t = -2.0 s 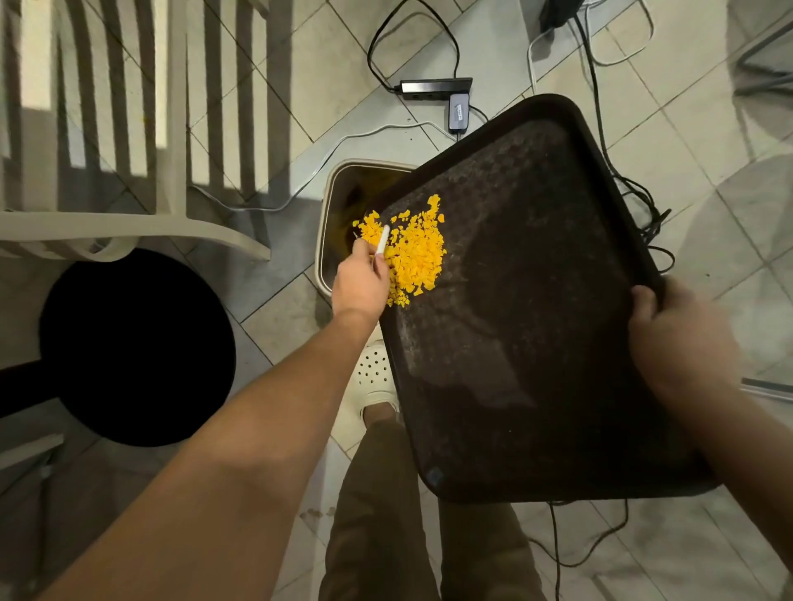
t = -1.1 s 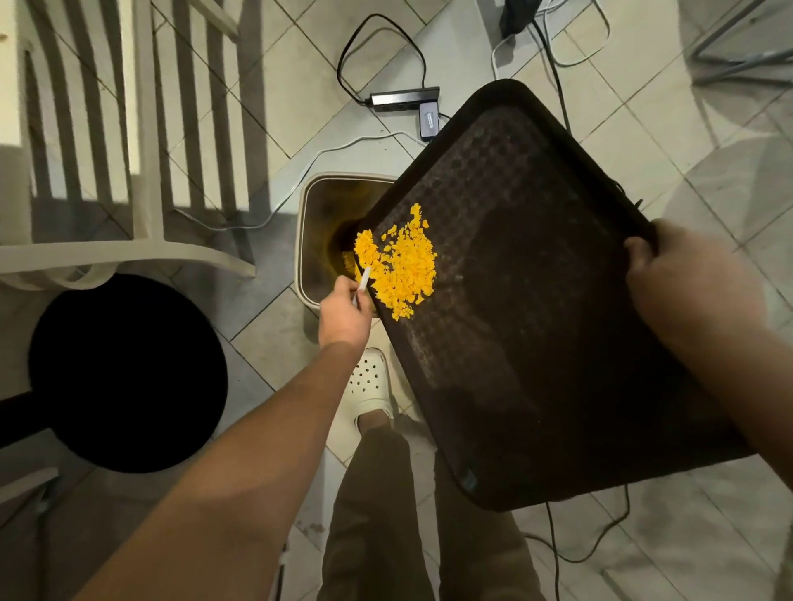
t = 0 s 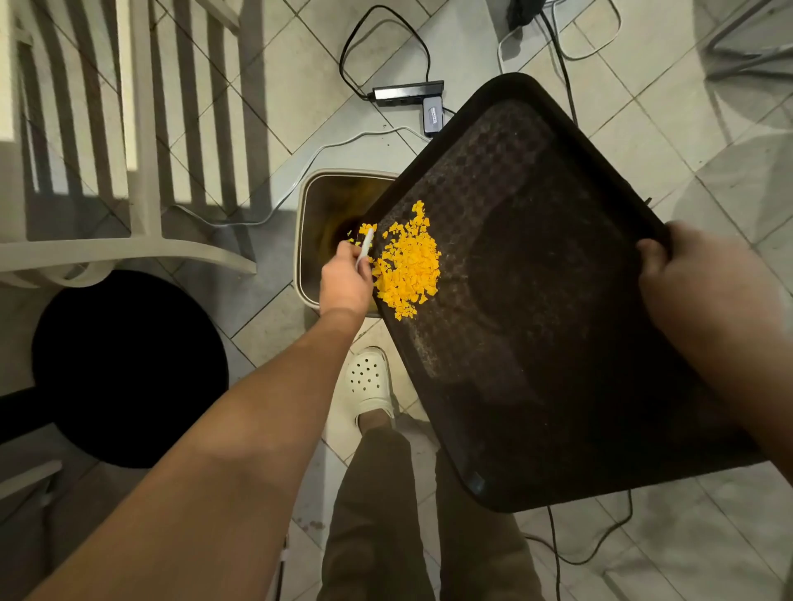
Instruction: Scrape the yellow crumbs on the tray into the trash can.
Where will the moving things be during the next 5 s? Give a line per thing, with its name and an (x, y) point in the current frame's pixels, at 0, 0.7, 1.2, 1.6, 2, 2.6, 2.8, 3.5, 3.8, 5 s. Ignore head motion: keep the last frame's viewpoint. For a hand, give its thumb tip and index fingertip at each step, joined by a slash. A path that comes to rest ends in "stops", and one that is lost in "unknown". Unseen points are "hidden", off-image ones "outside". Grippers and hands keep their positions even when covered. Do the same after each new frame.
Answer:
small white scraper: (365, 247) (362, 250) (350, 256) (356, 255) (390, 273) (377, 291) (375, 280) (362, 273) (371, 260) (382, 231)
left hand: (360, 257)/(357, 256) (356, 258)/(353, 257) (347, 269)/(343, 269) (350, 265)/(346, 264) (388, 280)/(382, 284) (370, 299)/(368, 302) (368, 292)/(368, 297) (354, 279)/(354, 282) (364, 272)/(359, 275) (378, 241)/(375, 245)
right hand: (648, 238)/(657, 251) (637, 239)/(647, 247) (641, 243)/(651, 248) (640, 243)/(652, 247) (640, 247)/(650, 251) (642, 251)/(649, 259) (642, 252)/(651, 261) (639, 248)/(647, 256) (637, 246)/(647, 253) (632, 250)/(642, 263)

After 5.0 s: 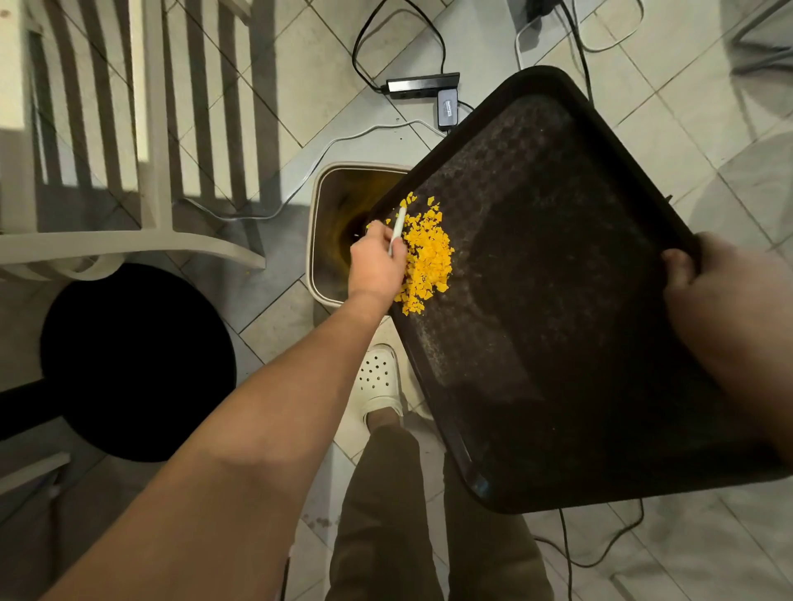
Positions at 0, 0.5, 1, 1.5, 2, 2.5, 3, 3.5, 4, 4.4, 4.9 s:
small white scraper: (398, 227) (392, 227) (372, 242) (370, 249) (375, 250) (388, 237) (373, 232) (375, 254) (376, 239) (410, 249) (393, 260)
left hand: (394, 237)/(391, 240) (390, 237)/(388, 241) (372, 251)/(374, 254) (369, 257)/(369, 259) (372, 261)/(369, 262) (380, 249)/(375, 250) (375, 243)/(368, 243) (373, 263)/(369, 266) (374, 253)/(368, 254) (406, 262)/(402, 264) (389, 275)/(385, 281)

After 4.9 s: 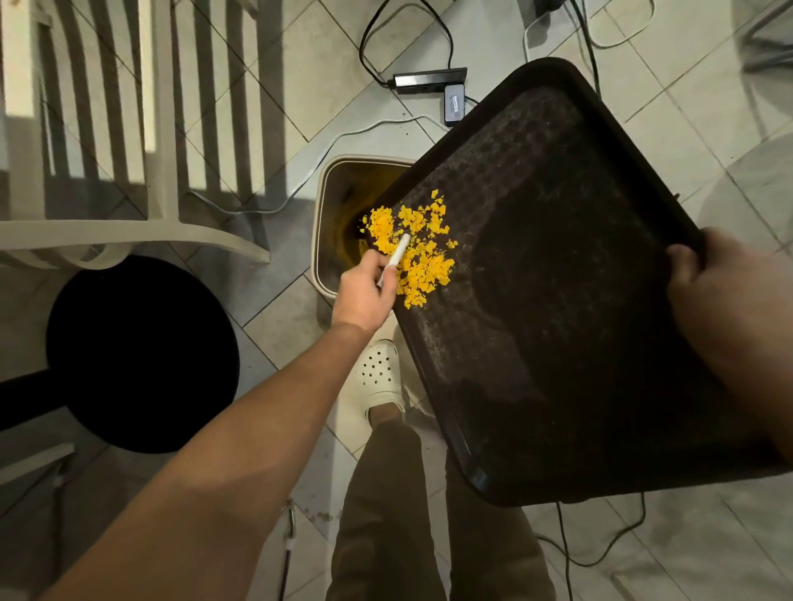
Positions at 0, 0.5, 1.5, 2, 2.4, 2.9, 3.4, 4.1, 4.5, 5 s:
small white scraper: (398, 254) (390, 298) (388, 234) (384, 224) (382, 227) (395, 242) (394, 245) (392, 225) (414, 214) (406, 237)
left hand: (393, 269)/(389, 275) (385, 304)/(375, 307) (388, 245)/(378, 244) (384, 232)/(375, 234) (384, 232)/(376, 235) (392, 253)/(386, 255) (392, 257)/(386, 259) (393, 235)/(384, 236) (413, 229)/(402, 231) (415, 245)/(403, 249)
right hand: (672, 240)/(687, 251) (671, 241)/(692, 251) (666, 247)/(687, 260) (676, 242)/(686, 257) (682, 247)/(688, 256) (685, 252)/(691, 260) (685, 252)/(691, 265) (680, 246)/(691, 260) stops

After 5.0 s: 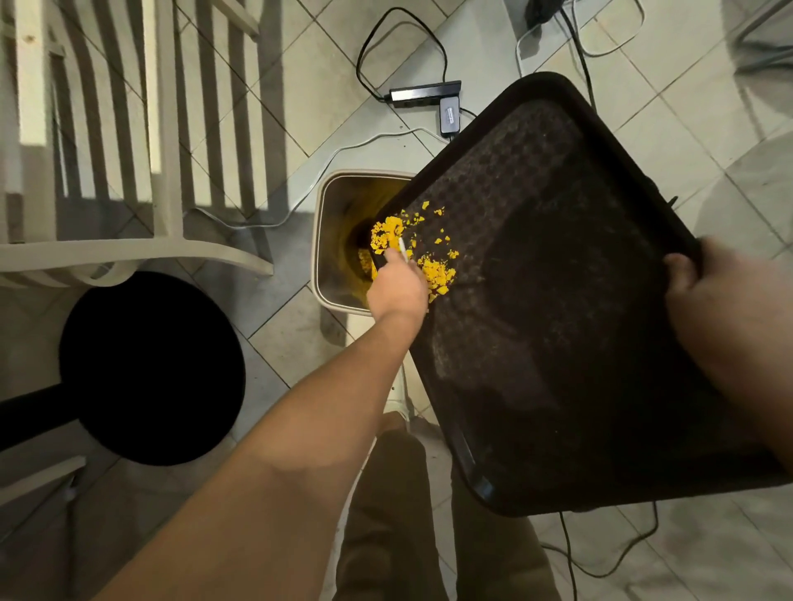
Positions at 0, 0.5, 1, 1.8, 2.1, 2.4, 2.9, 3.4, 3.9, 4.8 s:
small white scraper: (403, 248) (401, 232) (379, 239) (414, 266) (464, 240) (405, 246) (394, 237) (390, 233) (413, 313) (373, 249)
pile of yellow crumbs: (418, 254) (423, 268) (414, 269) (388, 254) (389, 265) (382, 246) (380, 237) (408, 278) (393, 264) (394, 270)
left hand: (411, 255)/(400, 260) (403, 238)/(395, 241) (373, 241)/(370, 247) (414, 281)/(417, 292) (461, 256)/(457, 256) (412, 257)/(409, 261) (396, 245)/(395, 250) (388, 241)/(391, 245) (396, 322)/(400, 317) (363, 257)/(367, 251)

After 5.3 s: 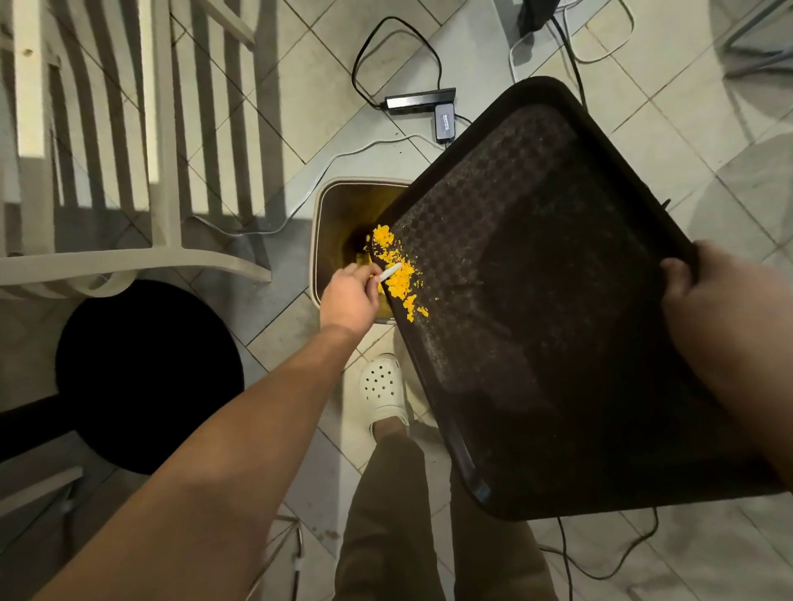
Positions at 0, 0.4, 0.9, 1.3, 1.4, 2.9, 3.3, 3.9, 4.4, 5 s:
small white scraper: (388, 273) (390, 248) (382, 243) (380, 240) (374, 238) (373, 245) (398, 291) (375, 280) (395, 310) (395, 301)
left hand: (372, 274)/(378, 270) (383, 256)/(382, 250) (378, 249)/(375, 243) (376, 250)/(374, 244) (372, 248)/(369, 243) (366, 252)/(364, 242) (389, 305)/(393, 296) (361, 280)/(366, 275) (382, 299)/(385, 299) (378, 293)/(385, 293)
right hand: (667, 258)/(679, 266) (664, 255)/(676, 269) (664, 258)/(677, 270) (659, 256)/(669, 263) (657, 255)/(667, 259) (650, 257)/(661, 264) (651, 257)/(660, 267) (652, 259)/(663, 268) (658, 263)/(668, 262) (661, 265)/(666, 269)

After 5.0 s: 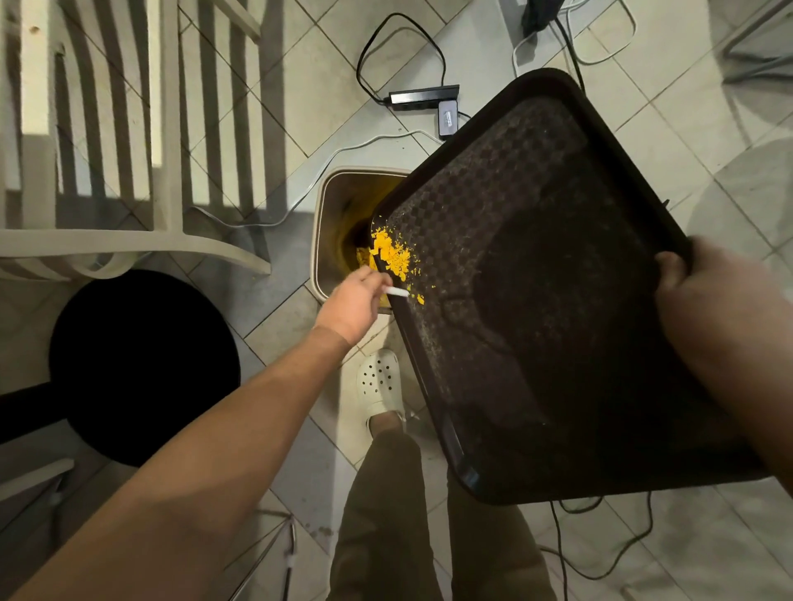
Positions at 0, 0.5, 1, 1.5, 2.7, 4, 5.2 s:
dark brown plastic tray: (544, 306) (545, 307) (547, 311) (547, 314) (538, 280) (530, 247) (535, 239)
small white scraper: (396, 291) (410, 323) (408, 318) (430, 307) (406, 290) (378, 272) (373, 235)
left hand: (379, 283)/(386, 284) (388, 323)/(395, 315) (386, 316)/(397, 313) (410, 311)/(417, 305) (390, 295)/(398, 286) (363, 267)/(368, 264) (369, 245)/(365, 246)
right hand: (663, 252)/(668, 258) (668, 253)/(673, 264) (669, 258)/(678, 268) (670, 261)/(680, 271) (649, 186)/(659, 193) (637, 141)/(655, 142) (635, 128)/(658, 134)

